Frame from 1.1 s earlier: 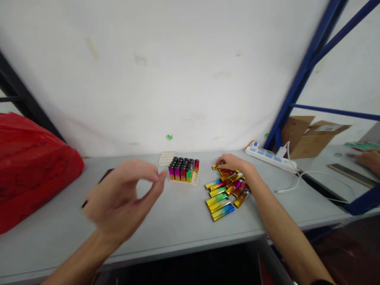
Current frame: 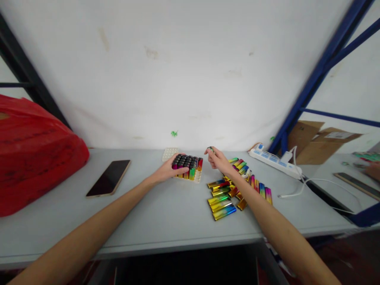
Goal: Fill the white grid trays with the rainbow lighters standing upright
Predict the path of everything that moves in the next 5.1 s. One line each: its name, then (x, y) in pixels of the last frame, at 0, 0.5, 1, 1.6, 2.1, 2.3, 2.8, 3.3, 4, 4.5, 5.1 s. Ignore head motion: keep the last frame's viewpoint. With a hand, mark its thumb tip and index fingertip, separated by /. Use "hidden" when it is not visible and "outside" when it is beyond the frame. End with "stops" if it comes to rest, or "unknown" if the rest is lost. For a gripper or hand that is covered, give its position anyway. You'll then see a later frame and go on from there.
green-gold rainbow lighter: (211, 150) (210, 158) (206, 149) (200, 165) stops
magenta-gold rainbow lighter: (233, 161) (233, 161) (233, 161) (233, 161) (233, 161) (231, 162) (225, 166) (213, 155) (210, 155) (209, 157) (208, 158)
left hand: (189, 169)/(187, 157) (189, 178)/(186, 159) stops
right hand: (207, 149)/(206, 155) (206, 151)/(210, 163) (208, 147)/(203, 154) (197, 165)/(203, 165) (200, 161)/(208, 170) (218, 152)/(217, 157) (228, 170)/(222, 169) (210, 155)/(209, 152) (202, 152)/(207, 163) (202, 155)/(208, 164) (201, 157)/(208, 164)

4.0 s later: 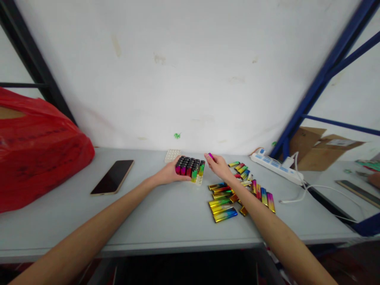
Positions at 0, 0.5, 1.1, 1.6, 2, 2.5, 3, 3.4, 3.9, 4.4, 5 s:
magenta-gold rainbow lighter: (212, 158) (212, 159) (211, 160) (210, 161) (209, 157) (202, 168) (201, 170) stops
blue-gold rainbow lighter: (217, 186) (217, 186) (217, 186) (217, 186) (217, 186) (217, 186) (217, 186) (217, 186) (212, 175) (210, 161) (213, 154)
right hand: (205, 154)/(209, 165) (204, 157)/(210, 166) (204, 159)/(210, 167) (204, 161)/(209, 168) (203, 157)/(204, 161) (199, 167)/(199, 167) (199, 170)/(198, 171) (211, 178)/(213, 178) (212, 178)/(215, 177) (207, 159)/(210, 162) (206, 153)/(209, 160)

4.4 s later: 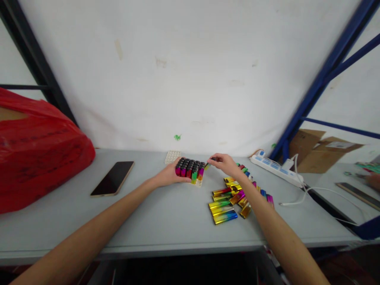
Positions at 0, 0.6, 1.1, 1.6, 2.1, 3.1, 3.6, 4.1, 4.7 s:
blue-gold rainbow lighter: (210, 162) (213, 155) (212, 160) (207, 161) (201, 175) stops
red-gold rainbow lighter: (221, 192) (221, 192) (221, 192) (221, 192) (221, 192) (218, 189) (217, 170) (216, 151) (214, 153)
right hand: (207, 160)/(210, 163) (206, 154)/(210, 162) (206, 158)/(210, 166) (201, 161)/(202, 165) (199, 170)/(199, 169) (215, 195)/(210, 189) (211, 168)/(214, 167) (215, 151)/(215, 147) (209, 152)/(211, 157)

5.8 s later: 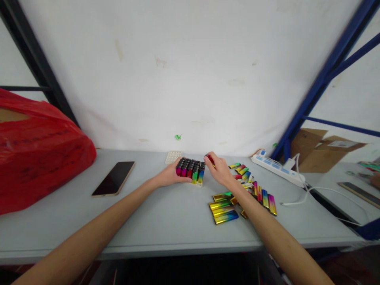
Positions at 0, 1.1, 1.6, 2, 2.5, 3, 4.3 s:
white grid tray filled with lighters: (191, 174) (191, 174) (191, 174) (191, 174) (191, 174) (192, 173) (199, 161)
white grid tray, mostly empty: (173, 157) (173, 157) (173, 157) (173, 157) (173, 157) (173, 157) (186, 183)
red-gold rainbow lighter: (210, 159) (202, 175) (201, 175) (201, 175) (202, 175) (201, 177) (208, 162)
green-gold rainbow lighter: (235, 165) (235, 165) (235, 165) (235, 165) (235, 165) hidden (226, 164)
left hand: (191, 181)/(189, 162) (192, 181)/(189, 163) (191, 181)/(189, 162) (191, 181)/(189, 163) (192, 181)/(189, 163) (193, 181)/(189, 158) (178, 196)/(175, 194)
right hand: (204, 159)/(205, 163) (198, 174)/(200, 171) (198, 173)/(201, 172) (196, 174)/(200, 173) (198, 174)/(201, 173) (213, 152)/(213, 158) (227, 166)/(225, 163)

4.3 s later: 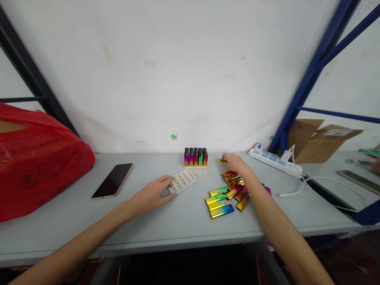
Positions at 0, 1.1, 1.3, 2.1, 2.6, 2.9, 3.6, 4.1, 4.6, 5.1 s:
white grid tray, mostly empty: (182, 181) (197, 172) (197, 172) (197, 176) stops
green-gold rainbow lighter: (223, 160) (202, 158) (202, 159) (195, 162) (191, 164) (189, 166) (187, 165) stops
red-gold rainbow lighter: hidden hidden hidden hidden hidden hidden hidden hidden (230, 162) (218, 162)
left hand: (176, 194)/(173, 192) (191, 178)/(189, 174) (191, 179)/(189, 175) (190, 184)/(189, 169) (192, 186)/(191, 171) stops
right hand: (224, 162)/(222, 159) (200, 152)/(203, 161) (202, 150)/(204, 165) unknown

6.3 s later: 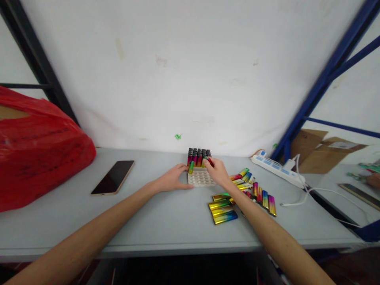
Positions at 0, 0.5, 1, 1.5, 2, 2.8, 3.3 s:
red-gold rainbow lighter: (211, 162) (201, 169) (193, 170) stops
green-gold rainbow lighter: (243, 173) (243, 173) (243, 173) (243, 173) (243, 171) (207, 158) (209, 162)
right hand: (203, 159)/(208, 168) (195, 166)/(201, 172) (191, 171)/(194, 172) (207, 161)/(210, 164) (241, 168)/(243, 166) (205, 158)/(204, 155) (202, 160)/(210, 170)

